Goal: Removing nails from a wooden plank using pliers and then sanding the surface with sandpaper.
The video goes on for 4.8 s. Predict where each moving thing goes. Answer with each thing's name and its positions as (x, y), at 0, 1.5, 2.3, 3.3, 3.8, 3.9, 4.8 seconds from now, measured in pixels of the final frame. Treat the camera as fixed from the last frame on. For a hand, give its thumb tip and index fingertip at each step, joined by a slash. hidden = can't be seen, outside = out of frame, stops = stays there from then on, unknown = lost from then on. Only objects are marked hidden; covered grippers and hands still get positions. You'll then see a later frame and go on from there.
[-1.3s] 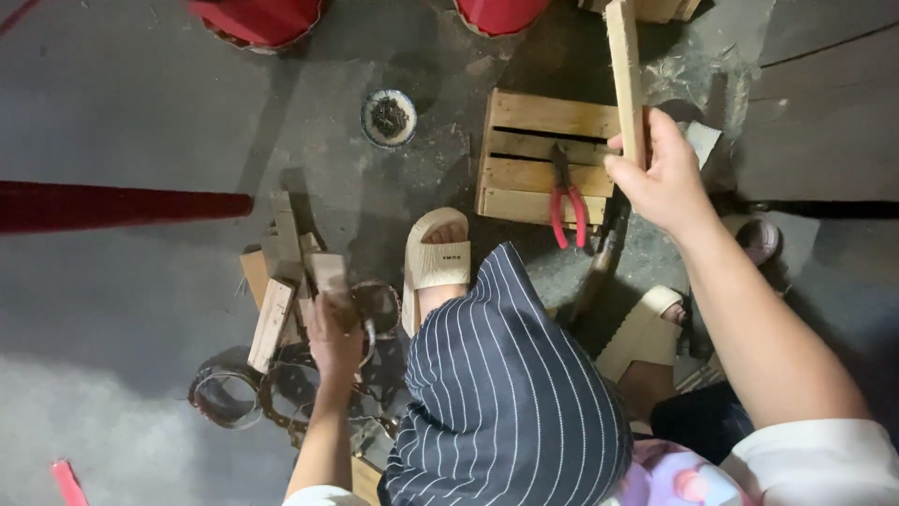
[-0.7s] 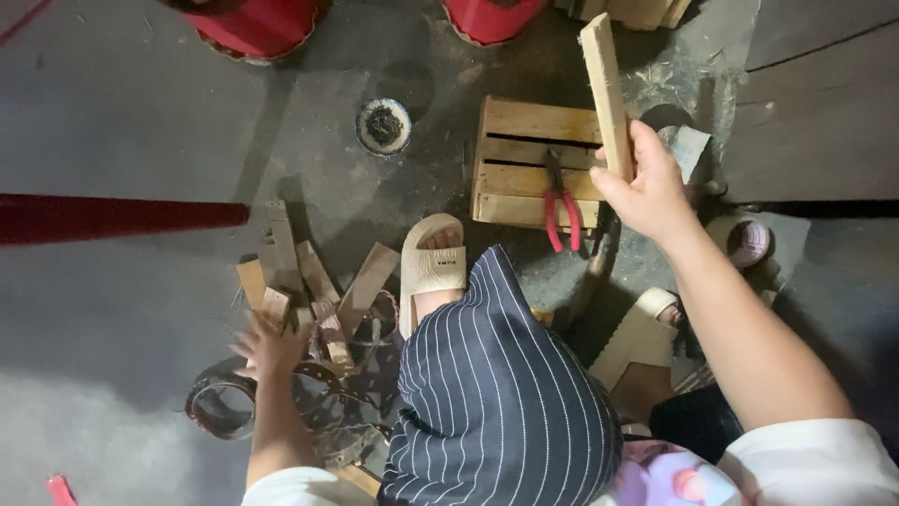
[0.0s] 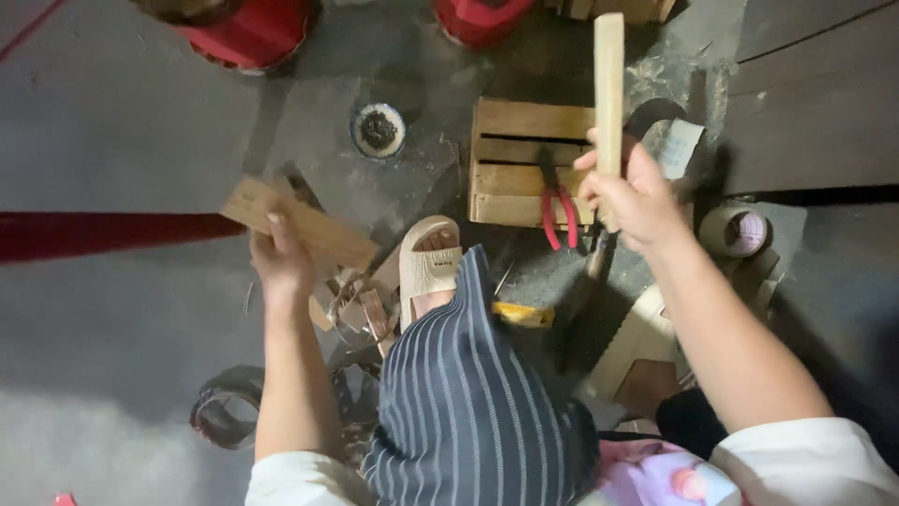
pale yellow wooden plank: (608, 119) (518, 140) (513, 156) (583, 168) (595, 152) stops
tan wooden plank with nail holes: (299, 225) (457, 170) (461, 175) (515, 186) (520, 164) (519, 162) (503, 159)
maroon sandpaper with white back: (678, 148) (678, 148) (678, 148) (678, 148) (678, 148) (678, 148) (675, 114)
left hand: (276, 205)/(285, 198) (410, 96)/(448, 113) (417, 99)/(452, 116) (445, 148)/(486, 170) (454, 160)/(488, 164) (451, 158)/(484, 162) (472, 171)/(491, 161)
right hand: (587, 179)/(592, 136) (535, 168)/(494, 182) (535, 179)/(505, 198) (543, 188)/(546, 197) (612, 171)/(611, 170) (649, 175)/(646, 174) (679, 127)/(686, 122)

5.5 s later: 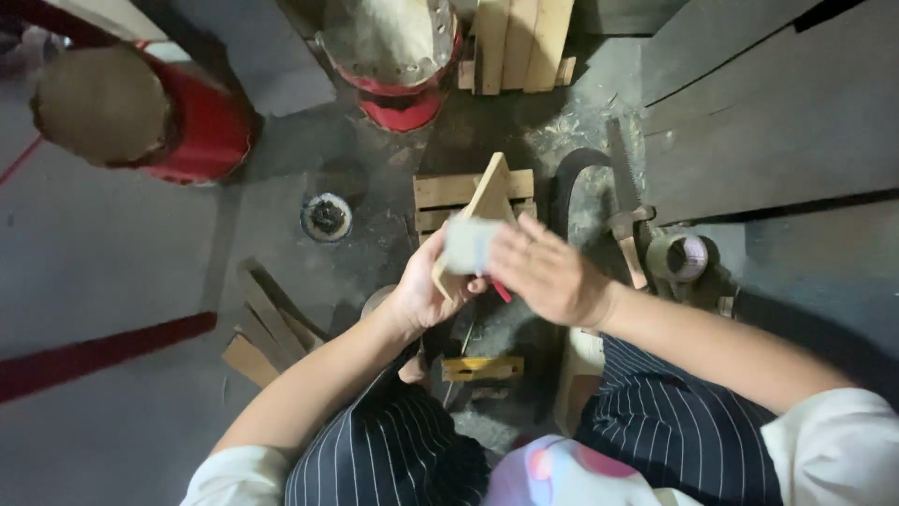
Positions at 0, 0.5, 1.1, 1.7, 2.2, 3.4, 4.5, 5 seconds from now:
tan wooden plank with nail holes: (471, 225) (508, 186) (510, 170) (472, 197) (456, 251) (471, 245) (477, 239) (483, 246)
maroon sandpaper with white back: (478, 246) (484, 205) (518, 205) (484, 253) (534, 178) (507, 160) (468, 241) (484, 213)
left hand: (451, 219)/(481, 220) (451, 236)/(465, 234) (458, 247)/(460, 247) (452, 236)/(468, 239) (448, 244)/(460, 239) (448, 236)/(482, 229) (468, 252)/(472, 227) (474, 257)/(477, 227)
right hand: (505, 250)/(488, 246) (519, 215)/(502, 205) (526, 202)/(527, 196) (500, 245)/(498, 240) (542, 211)/(540, 206) (543, 196)/(507, 180) (486, 264)/(471, 258) (497, 239)/(483, 226)

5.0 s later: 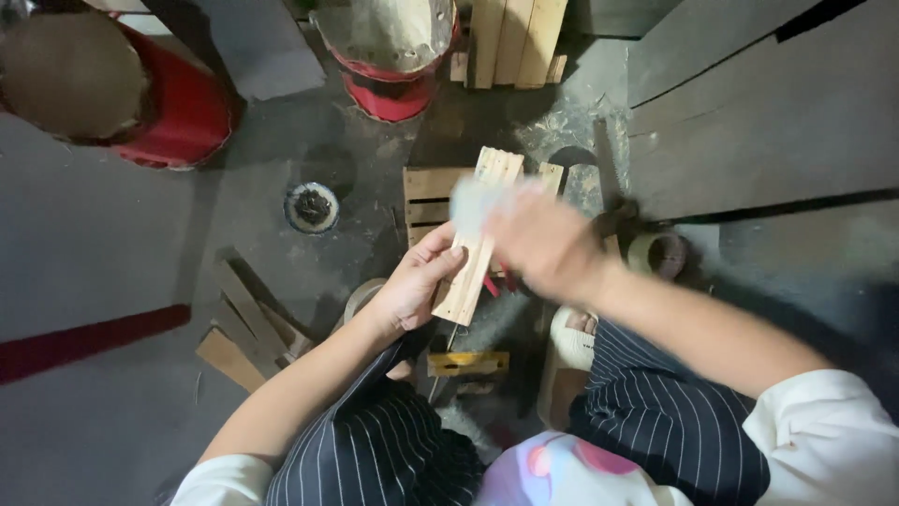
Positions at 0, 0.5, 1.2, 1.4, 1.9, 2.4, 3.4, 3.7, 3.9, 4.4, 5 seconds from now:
tan wooden plank with nail holes: (478, 236) (474, 222) (473, 234) (471, 239) (475, 232) (478, 236) (469, 230) (471, 232) (467, 243) (468, 229) (464, 222)
maroon sandpaper with white back: (485, 201) (509, 160) (478, 190) (496, 168) (472, 225) (510, 168) (454, 247) (453, 243) (493, 177) (470, 209) (459, 242)
left hand: (469, 247)/(472, 217) (471, 271)/(468, 208) (475, 281)/(478, 224) (477, 280)/(479, 223) (480, 282)/(482, 225) (479, 287)/(481, 218) (405, 218)/(470, 217) (413, 223)/(468, 227) (416, 218)/(469, 220) (449, 230)/(469, 219) (447, 232)/(461, 218)
right hand: (495, 229)/(480, 215) (504, 224)/(483, 213) (500, 220)/(474, 207) (499, 226)/(477, 214) (493, 232)/(477, 225) (510, 209)/(494, 202) (472, 268)/(450, 268) (471, 254)/(455, 247) (495, 217)/(480, 209) (486, 240)/(466, 238) (478, 243)/(463, 235)

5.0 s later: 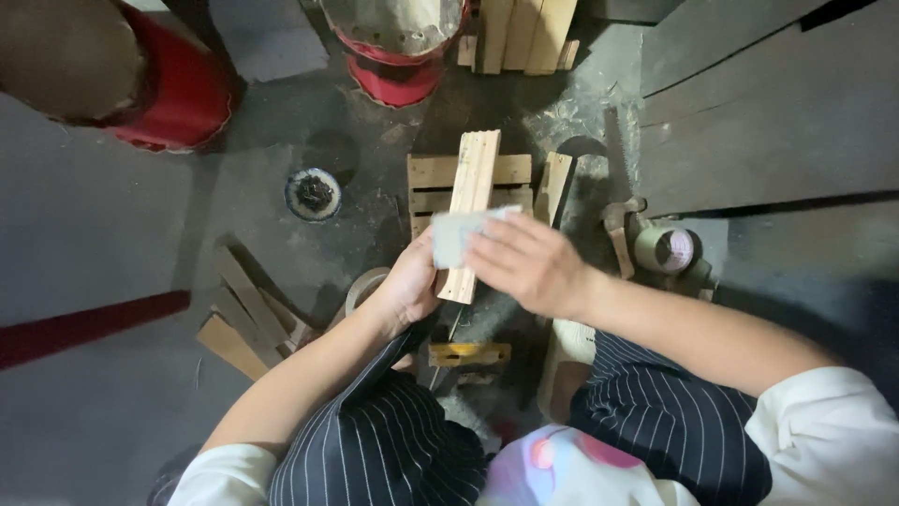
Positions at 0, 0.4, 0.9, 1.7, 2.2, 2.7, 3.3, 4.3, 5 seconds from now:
tan wooden plank with nail holes: (469, 215) (471, 216) (464, 239) (467, 232) (472, 231) (476, 231) (468, 213) (471, 237) (464, 225)
maroon sandpaper with white back: (465, 236) (463, 252) (490, 168) (475, 191) (466, 203) (480, 185) (522, 119) (481, 186) (533, 182)
left hand: (452, 224)/(467, 211) (461, 228)/(471, 214) (447, 219)/(477, 241) (450, 227)/(479, 251) (464, 246)/(482, 248) (468, 235)/(472, 214) (456, 228)/(461, 199) (467, 245)/(473, 227) (457, 238)/(463, 208)
right hand: (485, 237)/(470, 229) (478, 257)/(469, 246) (488, 231)/(473, 218) (492, 214)/(478, 206) (479, 243)/(465, 236) (496, 216)/(485, 209) (549, 165)/(516, 155) (495, 230)/(477, 228) (552, 187)/(538, 165)

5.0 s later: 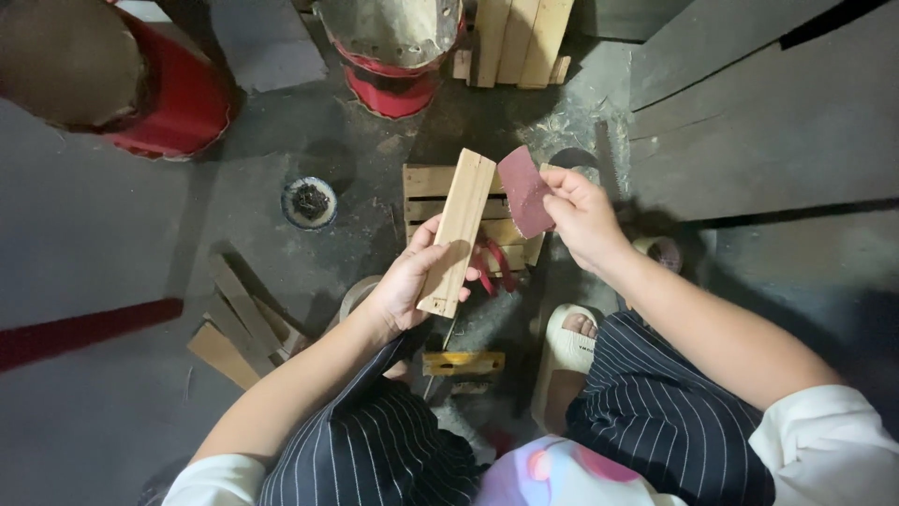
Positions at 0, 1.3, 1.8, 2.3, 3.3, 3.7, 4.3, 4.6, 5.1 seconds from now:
tan wooden plank with nail holes: (458, 233) (457, 378) (505, 302) (487, 180) (523, 173) (512, 168) (526, 199) (528, 201) (527, 207)
maroon sandpaper with white back: (525, 191) (751, 254) (776, 261) (687, 133) (591, 202) (522, 226) (565, 165) (583, 151) (530, 196)
left hand: (451, 246)/(456, 217) (443, 419)/(447, 337) (479, 287)/(526, 290) (463, 181)/(491, 169) (518, 196)/(506, 159) (499, 182)/(497, 161) (506, 197)/(512, 177) (512, 210)/(518, 186) (517, 214)/(519, 192)
right hand: (543, 196)/(530, 175) (780, 279)/(767, 260) (810, 285)/(807, 273) (721, 123)/(725, 132) (612, 223)/(602, 205) (527, 244)/(513, 227) (550, 206)/(537, 186) (559, 187)/(544, 169) (595, 165)/(583, 143)

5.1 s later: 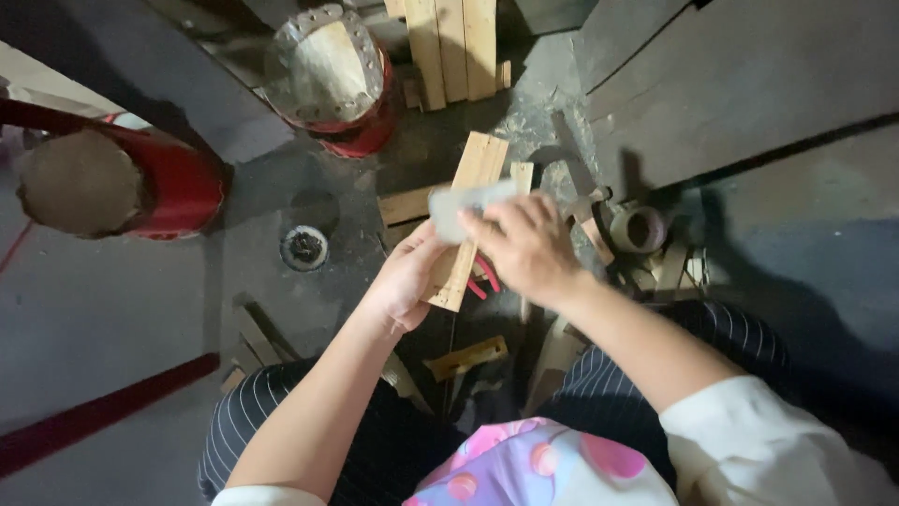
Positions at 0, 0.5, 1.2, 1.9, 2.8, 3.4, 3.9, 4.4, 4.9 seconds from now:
tan wooden plank with nail holes: (465, 221) (473, 225) (480, 230) (480, 239) (483, 223) (468, 213) (446, 199) (452, 206) (462, 218)
maroon sandpaper with white back: (468, 209) (493, 172) (478, 192) (516, 145) (463, 230) (539, 114) (441, 288) (450, 255) (501, 162)
left hand: (454, 230)/(458, 207) (465, 239)/(471, 212) (387, 226)/(478, 221) (388, 227)/(483, 222) (432, 230)/(478, 222) (461, 240)/(468, 217) (430, 224)/(439, 201) (437, 231)/(445, 206) (445, 240)/(453, 215)
right hand: (519, 169)/(502, 153) (524, 172)/(513, 157) (496, 199)/(485, 175) (517, 190)/(505, 169) (473, 209)/(484, 235) (575, 147)/(554, 142) (460, 281)/(435, 279) (466, 267)/(452, 265) (498, 207)/(475, 202)

